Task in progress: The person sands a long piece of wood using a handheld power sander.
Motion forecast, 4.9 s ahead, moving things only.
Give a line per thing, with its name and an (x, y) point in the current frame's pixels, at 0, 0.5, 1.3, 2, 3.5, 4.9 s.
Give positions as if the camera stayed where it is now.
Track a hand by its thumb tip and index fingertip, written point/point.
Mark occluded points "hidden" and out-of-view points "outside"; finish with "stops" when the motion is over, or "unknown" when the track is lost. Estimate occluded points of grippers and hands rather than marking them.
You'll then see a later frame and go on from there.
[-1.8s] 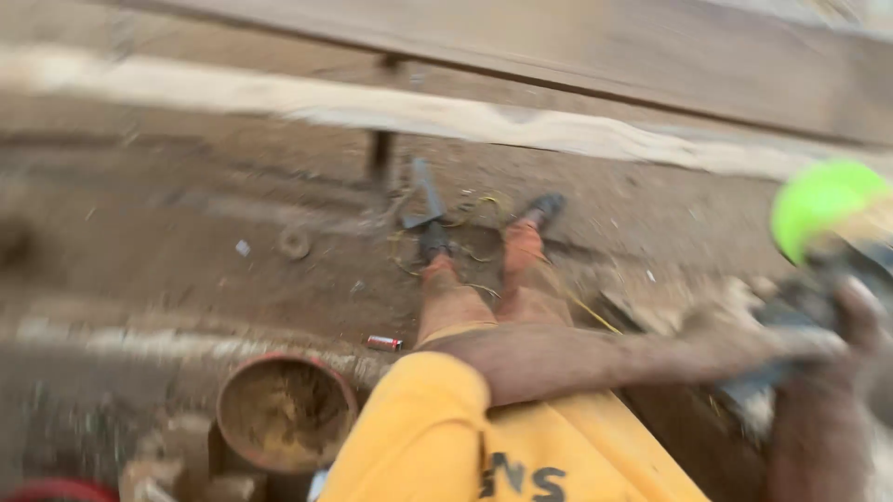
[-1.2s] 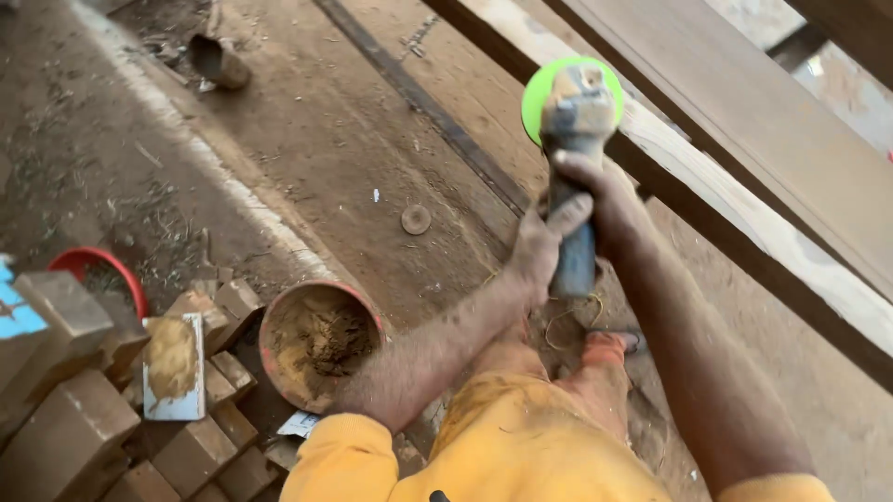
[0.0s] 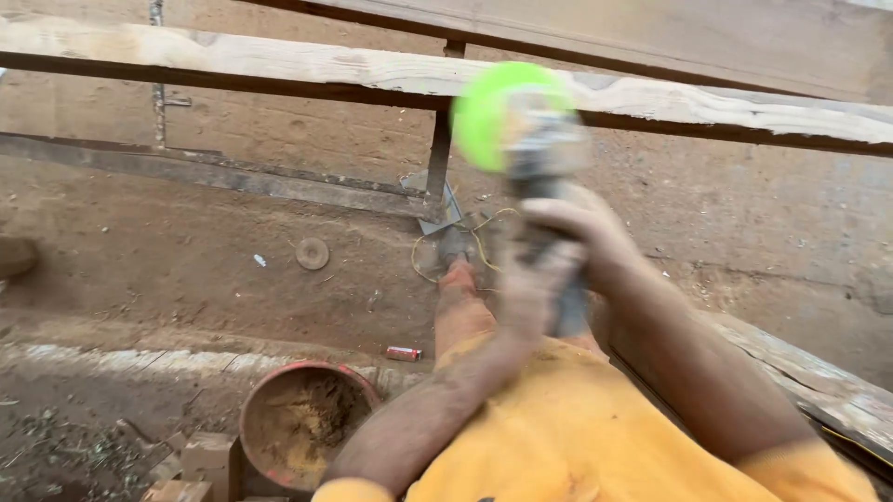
handheld power sander with green disc: (537, 174) (744, 223) (686, 254) (641, 238) (507, 129) (529, 114)
left hand: (574, 249)/(559, 233) (746, 298)/(674, 253) (664, 340)/(626, 258) (624, 321)/(585, 251) (512, 164)/(510, 167) (532, 152)/(531, 158)
right hand: (531, 208)/(522, 193) (756, 243)/(717, 223) (679, 271)/(654, 255) (643, 258)/(604, 248) (502, 118)/(493, 119) (530, 112)/(520, 117)

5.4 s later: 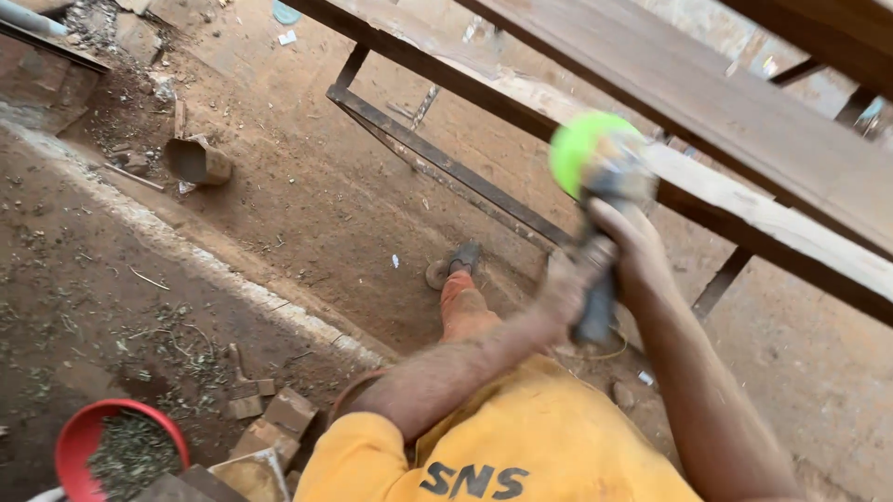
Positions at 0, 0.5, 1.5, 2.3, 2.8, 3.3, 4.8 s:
handheld power sander with green disc: (606, 206) (602, 193) (645, 393) (607, 395) (644, 425) (647, 426) hidden
long pale wooden plank with filler patches: (670, 179) (670, 179) (628, 175) (593, 206) (618, 243) (289, 5) (289, 5)
left hand: (604, 249)/(597, 246) (603, 239)/(603, 234) (509, 107)/(502, 76) (490, 144)/(514, 95) (481, 147)/(498, 99) (484, 145)/(501, 94) (399, 275)/(402, 277)
right hand: (600, 207)/(594, 196) (595, 194)/(593, 187) (641, 402)/(633, 377) (604, 402)/(594, 377) (641, 436)/(635, 410) (646, 437)/(634, 409) unknown

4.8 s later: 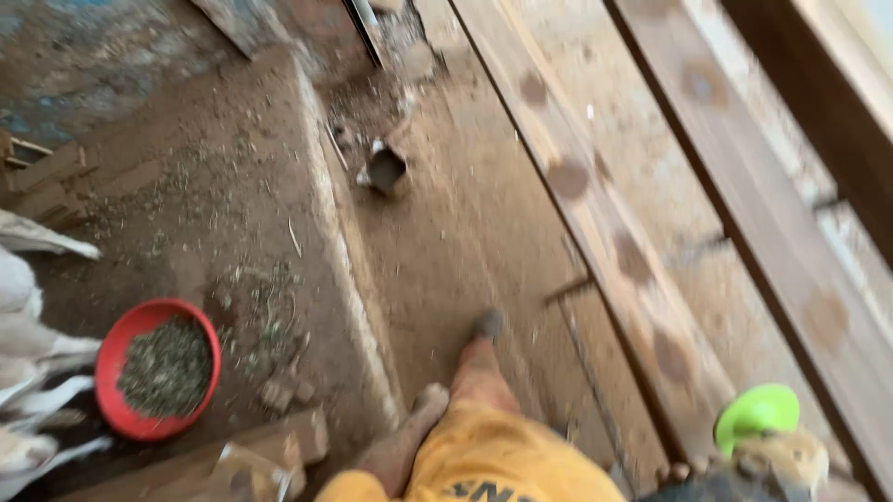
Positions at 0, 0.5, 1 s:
left hand: (449, 398)/(446, 398) (451, 335)/(448, 340) (449, 325)/(446, 329)

